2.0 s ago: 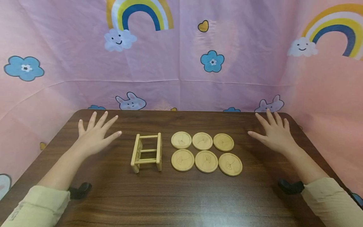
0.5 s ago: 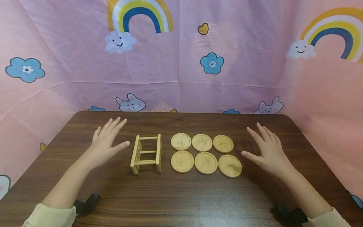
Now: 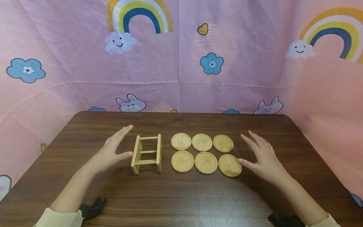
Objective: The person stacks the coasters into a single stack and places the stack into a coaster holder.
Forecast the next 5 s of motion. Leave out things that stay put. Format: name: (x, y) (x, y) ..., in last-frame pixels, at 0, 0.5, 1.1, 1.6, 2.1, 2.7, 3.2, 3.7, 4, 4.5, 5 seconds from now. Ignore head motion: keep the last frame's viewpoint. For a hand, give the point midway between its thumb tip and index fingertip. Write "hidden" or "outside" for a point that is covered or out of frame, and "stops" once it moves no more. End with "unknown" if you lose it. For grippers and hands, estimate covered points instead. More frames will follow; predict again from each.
round wooden coaster: (230, 165) (230, 165) (230, 165) (230, 165) (230, 165) (230, 165) (229, 163) (220, 161) (217, 161) (211, 161) (208, 161)
left hand: (128, 139) (131, 146) (131, 149) stops
right hand: (233, 147) (229, 154) (224, 164) (223, 166) (222, 166) (223, 166) (221, 163) (213, 162) (209, 162) (203, 162) (200, 162)

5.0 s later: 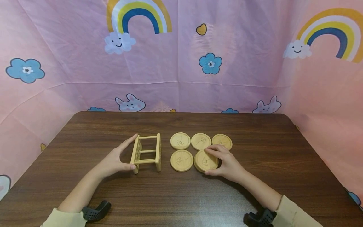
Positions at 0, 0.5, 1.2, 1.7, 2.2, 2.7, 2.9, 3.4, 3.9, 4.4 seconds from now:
right hand: (199, 161) (198, 161) (198, 162) (192, 161) (182, 161) (177, 160) stops

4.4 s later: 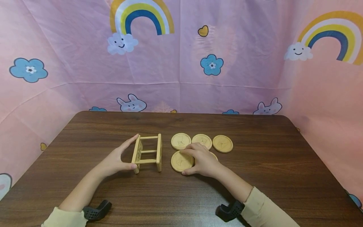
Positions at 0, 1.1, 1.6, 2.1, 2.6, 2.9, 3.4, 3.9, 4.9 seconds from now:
round wooden coaster: (183, 161) (189, 156) (202, 154) (211, 157) (212, 159) (210, 160) (208, 160) stops
right hand: (175, 162) (182, 157) (195, 155) (204, 157) (206, 160) (204, 161) (202, 161) (201, 162) (212, 151)

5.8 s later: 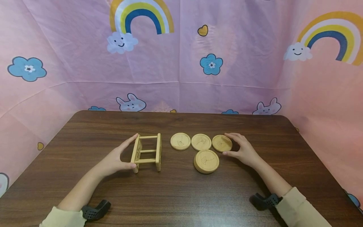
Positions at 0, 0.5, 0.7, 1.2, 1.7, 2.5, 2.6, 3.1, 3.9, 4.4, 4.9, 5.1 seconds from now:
round wooden coaster: (222, 143) (222, 143) (222, 143) (223, 143) (223, 142) (219, 146) (219, 147) (213, 154) (208, 159) stops
right hand: (217, 143) (216, 143) (215, 143) (216, 144) (217, 143) (212, 147) (211, 148) (207, 155) (201, 160) (201, 160) (203, 158) (207, 153)

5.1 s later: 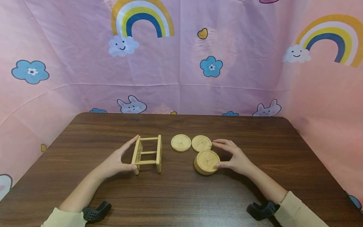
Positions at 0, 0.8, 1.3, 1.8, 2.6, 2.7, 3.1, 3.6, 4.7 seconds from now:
round wooden coaster: (201, 143) (201, 143) (201, 143) (201, 143) (201, 143) (201, 143) (203, 142) (205, 139) (209, 138)
right hand: (208, 155) (212, 142) (205, 141) (201, 142) (196, 143) (196, 143) (197, 142) (199, 139) (204, 138)

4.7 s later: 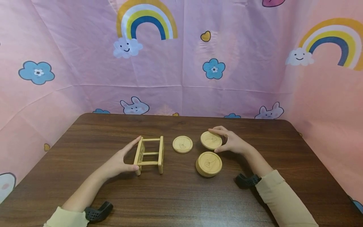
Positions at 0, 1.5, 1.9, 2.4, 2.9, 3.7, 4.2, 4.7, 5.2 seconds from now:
round wooden coaster: (211, 140) (212, 159) stops
right hand: (206, 140) (207, 159) (206, 161) (207, 162) (205, 161) (196, 148) (183, 147) (174, 145) (172, 144)

